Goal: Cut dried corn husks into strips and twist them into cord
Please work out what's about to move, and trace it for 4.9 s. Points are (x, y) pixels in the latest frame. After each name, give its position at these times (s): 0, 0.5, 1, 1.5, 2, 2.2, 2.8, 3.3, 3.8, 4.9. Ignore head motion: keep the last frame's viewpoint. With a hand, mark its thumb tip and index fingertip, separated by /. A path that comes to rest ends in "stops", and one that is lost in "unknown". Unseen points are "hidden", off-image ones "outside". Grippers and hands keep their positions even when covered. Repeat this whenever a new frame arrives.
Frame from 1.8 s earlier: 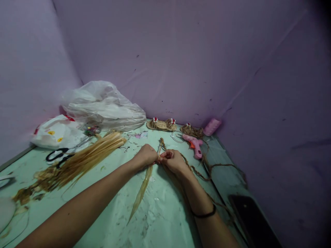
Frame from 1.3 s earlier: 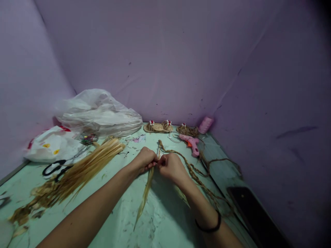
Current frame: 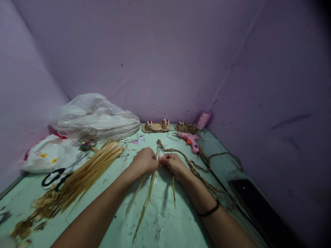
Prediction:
braided corn husk cord with loose ends: (158, 161) (166, 165) (159, 161) (159, 160) (159, 160) (159, 163) (160, 159) (161, 160) (158, 161) (157, 161)
right hand: (160, 162)/(162, 163) (163, 163)/(163, 163) (161, 164)/(163, 163) (163, 166)/(162, 167) (165, 155)/(164, 160) (161, 160)/(161, 163) (160, 165)/(160, 164) (162, 164)/(162, 164) (157, 166)/(159, 167) (158, 167)/(159, 167)

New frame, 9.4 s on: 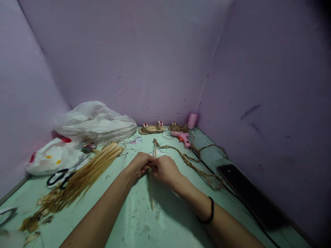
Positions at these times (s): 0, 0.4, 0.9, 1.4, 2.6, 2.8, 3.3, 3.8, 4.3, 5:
left hand: (155, 163)/(150, 162) (154, 160)/(152, 161) (153, 165)/(152, 167) (157, 168)/(157, 170) unknown
right hand: (154, 170)/(153, 170) (160, 151)/(159, 156) (157, 162)/(159, 164) (157, 163)/(160, 164) (154, 172)/(153, 171) (155, 163)/(158, 166) (156, 164)/(156, 166) (157, 165)/(158, 165) (154, 166)/(155, 167) (156, 170)/(156, 172)

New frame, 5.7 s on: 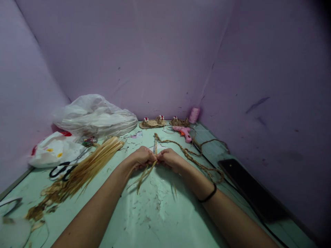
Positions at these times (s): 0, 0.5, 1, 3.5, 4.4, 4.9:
braided corn husk cord with loose ends: (156, 158) (155, 149) (154, 156) (155, 154) (155, 153) (155, 158)
right hand: (156, 159)/(158, 161) (158, 161)/(159, 159) (154, 160)/(156, 162) (160, 153)/(158, 156) (154, 167)/(154, 167) (160, 158)/(159, 159)

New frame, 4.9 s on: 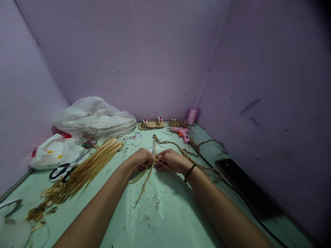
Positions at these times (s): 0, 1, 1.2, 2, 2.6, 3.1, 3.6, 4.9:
braided corn husk cord with loose ends: (154, 158) (154, 152) (157, 154) (159, 160) (155, 162) stops
right hand: (159, 158)/(158, 160) (156, 161)/(157, 162) (157, 160)/(160, 162) (163, 163)/(162, 165) (163, 155)/(164, 158) (158, 164)/(160, 165) (156, 163)/(160, 166) (155, 166)/(157, 167)

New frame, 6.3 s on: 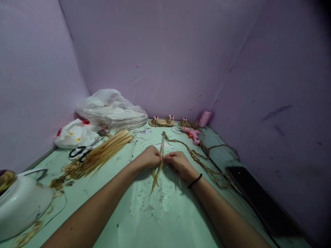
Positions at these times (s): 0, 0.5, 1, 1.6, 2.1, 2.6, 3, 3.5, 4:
long dried corn husk strip: hidden (116, 143) (117, 143) (143, 174) (145, 175) (149, 188) (170, 195) (174, 194) (182, 193)
left hand: (160, 163)/(161, 166) (124, 141)/(125, 140) (136, 138)/(135, 139) (154, 164)/(154, 164) (159, 160)/(154, 164) (162, 160)/(158, 161) (165, 159)/(161, 160) stops

